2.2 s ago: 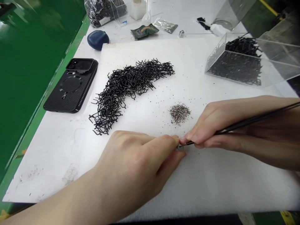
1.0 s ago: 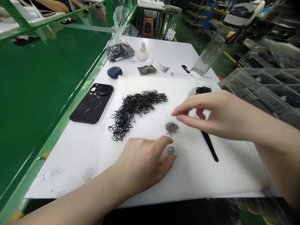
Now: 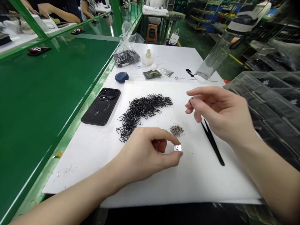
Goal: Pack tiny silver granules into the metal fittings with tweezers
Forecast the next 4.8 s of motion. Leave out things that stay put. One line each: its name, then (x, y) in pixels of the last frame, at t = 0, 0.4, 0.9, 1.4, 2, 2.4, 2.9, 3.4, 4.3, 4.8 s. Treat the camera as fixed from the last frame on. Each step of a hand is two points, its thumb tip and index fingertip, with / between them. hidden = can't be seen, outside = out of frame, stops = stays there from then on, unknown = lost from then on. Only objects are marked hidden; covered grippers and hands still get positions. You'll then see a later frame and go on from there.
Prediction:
small silver metal fitting: (178, 148) (172, 135) (171, 131) (173, 127) (173, 129) stops
small bent black piece: (191, 101) (187, 111) (181, 125) (183, 125) (179, 129) (178, 130) (180, 133) (181, 136) (181, 134) (182, 132)
left hand: (179, 155)/(179, 152) (184, 141)/(177, 133) (181, 147)/(175, 125) (183, 141)/(176, 122) (184, 138)/(175, 125) (183, 138)/(175, 125) (184, 140)/(174, 129) (187, 142)/(175, 131) (187, 142)/(174, 129) (188, 144)/(175, 129)
right hand: (187, 101)/(184, 99) (184, 114)/(186, 114) (183, 126)/(184, 128) (184, 127)/(185, 127) (181, 131)/(191, 118) (185, 129)/(184, 124) (188, 129)/(183, 132) (186, 130)/(188, 139) (183, 129)/(185, 138) (184, 129)/(185, 136)

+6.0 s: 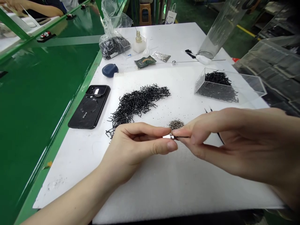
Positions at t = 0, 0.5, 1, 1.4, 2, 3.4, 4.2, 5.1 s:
black tweezers: (219, 136) (219, 136) (219, 136) (219, 136) (219, 136) (219, 136) (265, 131) (224, 105)
small silver metal fitting: (169, 136) (168, 135) (168, 133) (172, 141) (179, 153) (177, 152) (176, 151) (179, 153)
small bent black piece: (181, 137) (181, 134) (181, 133) (200, 103) (194, 111) hidden hidden hidden
left hand: (189, 151)/(169, 134) (185, 149)/(169, 131) (185, 147)/(169, 131) (186, 158)/(193, 160) (179, 152)/(191, 126) (174, 158)/(191, 150) (173, 151)/(178, 150) (171, 151)/(184, 152)
right hand: (183, 131)/(189, 147) (169, 152)/(178, 138) (183, 129)/(194, 141) (190, 106)/(214, 93) (185, 116)/(200, 102) (228, 70)/(227, 70) (213, 107)/(202, 104) (186, 124)/(186, 123)

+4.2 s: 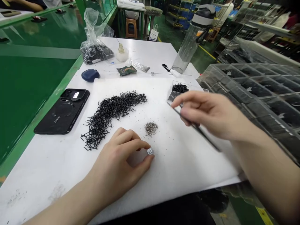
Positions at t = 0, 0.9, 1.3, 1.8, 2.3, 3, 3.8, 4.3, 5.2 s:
black tweezers: (195, 127) (183, 111) (179, 117) (178, 116) (178, 117) (178, 118) (179, 125) (178, 128) (177, 124)
right hand: (174, 112)/(168, 110) (157, 127)/(157, 126) (157, 128)/(157, 128) (156, 128)/(157, 129) (156, 130)/(156, 128) (156, 131)/(155, 131) (158, 145)/(157, 144) (158, 149)/(156, 145) (156, 145)/(157, 144)

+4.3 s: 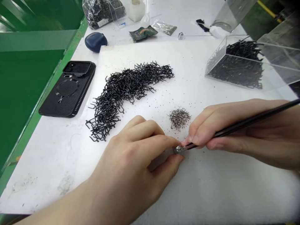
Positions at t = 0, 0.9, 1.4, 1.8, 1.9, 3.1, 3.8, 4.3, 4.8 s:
black tweezers: (246, 122) (249, 116) (246, 118) (246, 120) (244, 120) (240, 122) (239, 122) (239, 124) hidden
left hand: (172, 146)/(182, 151) (181, 149)/(183, 155) (185, 150)/(180, 157) (182, 152)/(184, 155) (181, 151)/(181, 156) (182, 151)/(182, 155) (181, 150)/(181, 156) (175, 149)/(181, 156) (189, 142)/(183, 140)
right hand: (196, 153)/(196, 150) (194, 147)/(197, 147) (193, 147)/(195, 147) (192, 146)/(192, 148) (193, 146)/(193, 149) (195, 147)/(193, 150) (195, 144)/(194, 150) (199, 146)/(199, 152) unknown

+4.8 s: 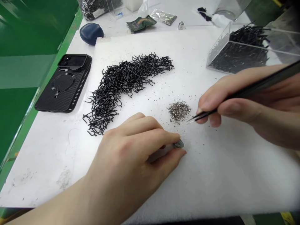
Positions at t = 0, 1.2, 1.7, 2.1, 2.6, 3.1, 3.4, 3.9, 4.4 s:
black tweezers: hidden (252, 109) (248, 118) (246, 118) (250, 115) (246, 119) (245, 118) (244, 121) (241, 116)
left hand: (189, 135)/(183, 133) (170, 144)/(171, 156) (175, 146)/(169, 159) (174, 143)/(172, 158) (174, 145)/(171, 160) (176, 145)/(171, 159) (176, 146)/(171, 159) (177, 145)/(172, 157) (169, 144)/(175, 150)

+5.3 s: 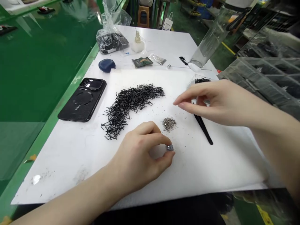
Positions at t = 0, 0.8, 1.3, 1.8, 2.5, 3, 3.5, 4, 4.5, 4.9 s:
small silver metal fitting: (170, 148) (170, 145) (169, 139) (168, 138) (167, 137) (164, 133) (163, 129) (165, 129) (164, 125) (165, 126)
small bent black piece: hidden (160, 94) (165, 94) (166, 97) (175, 100) (186, 103) (188, 110) (190, 122) (174, 123) (180, 126)
left hand: (167, 148)/(174, 150) (167, 149)/(175, 146) (166, 145)/(174, 137) (169, 143)/(172, 137) (171, 143)/(173, 137) (177, 147)/(171, 128) (176, 142)/(171, 121) (175, 142)/(171, 124) (175, 137)/(168, 121) (176, 135)/(167, 119)
right hand: (178, 105)/(172, 109) (159, 94)/(162, 96) (167, 95)/(163, 96) (163, 102)/(164, 100) (168, 97)/(170, 95) (176, 112)/(177, 101) (174, 120)/(188, 111) (175, 128)/(186, 123) (177, 126)/(178, 126) (173, 130)/(187, 117)

